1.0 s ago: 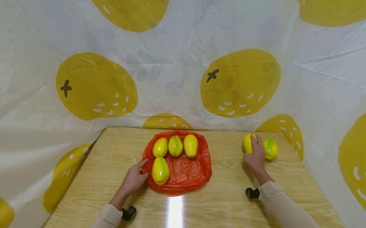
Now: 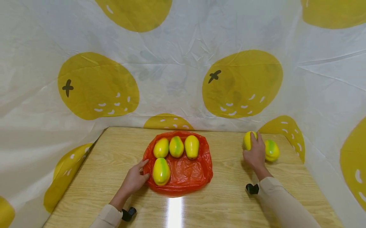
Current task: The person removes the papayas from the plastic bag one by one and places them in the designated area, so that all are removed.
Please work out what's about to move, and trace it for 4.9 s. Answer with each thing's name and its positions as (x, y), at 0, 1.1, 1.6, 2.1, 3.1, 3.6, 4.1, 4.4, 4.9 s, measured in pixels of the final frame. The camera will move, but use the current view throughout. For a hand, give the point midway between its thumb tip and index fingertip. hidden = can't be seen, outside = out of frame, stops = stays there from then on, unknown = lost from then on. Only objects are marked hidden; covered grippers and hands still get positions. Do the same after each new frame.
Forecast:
right hand: (255, 142) (254, 143) (255, 144) (251, 143) (220, 150) (203, 156) (185, 164) (177, 169) (167, 171)

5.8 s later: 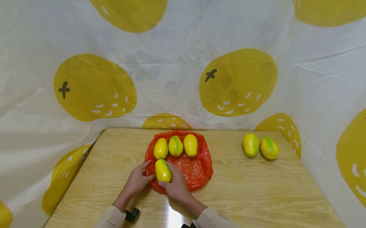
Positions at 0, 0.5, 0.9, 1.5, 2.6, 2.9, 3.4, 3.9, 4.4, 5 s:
yellow-green papaya: (164, 172) (171, 171) (177, 170) (185, 165) (205, 155) (210, 153) (217, 150) (220, 148) (223, 147) (225, 146)
right hand: (165, 172) (175, 173) (180, 170) (189, 167) (211, 157) (216, 154) (222, 151) (225, 150) (227, 148) (230, 148)

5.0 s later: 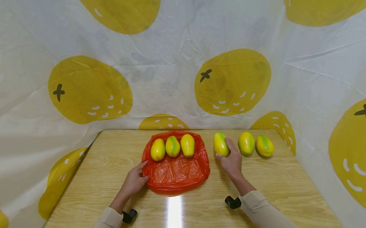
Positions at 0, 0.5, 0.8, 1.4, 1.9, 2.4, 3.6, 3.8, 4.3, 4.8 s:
yellow-green papaya: (221, 145) (224, 144) (225, 143) (227, 142) (228, 141) (230, 140) (232, 139) stops
right hand: (226, 146) (228, 146) (230, 145) (232, 144) (233, 143) (234, 142) (237, 140) stops

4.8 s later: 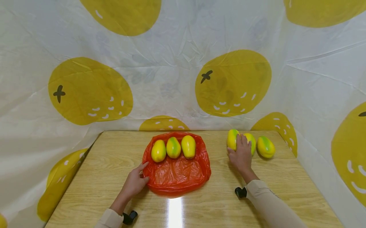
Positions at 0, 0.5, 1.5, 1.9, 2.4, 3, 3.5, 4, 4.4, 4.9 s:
right hand: (238, 141) (237, 141) (238, 142) (238, 142) (238, 143) (224, 141) (208, 141) (195, 143) stops

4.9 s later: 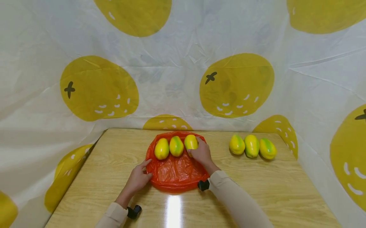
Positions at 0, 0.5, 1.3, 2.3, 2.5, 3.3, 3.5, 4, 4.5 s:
yellow-green papaya: (191, 145) (193, 146) (201, 149) (212, 152) (215, 153) (230, 157) (234, 158) (241, 160) (248, 162)
right hand: (196, 144) (199, 144) (207, 148) (220, 151) (222, 153) (238, 157) (242, 158) (249, 160) (257, 162)

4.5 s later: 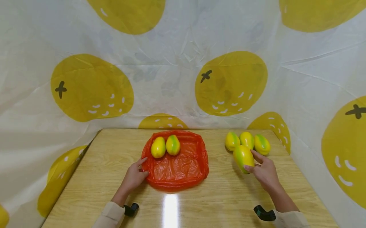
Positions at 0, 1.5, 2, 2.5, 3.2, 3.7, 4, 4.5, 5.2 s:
yellow-green papaya: (244, 159) (259, 163) (262, 163) (264, 163) (267, 163) (269, 164) stops
right hand: (253, 158) (268, 163) (270, 162) (273, 162) (277, 162) (279, 162) stops

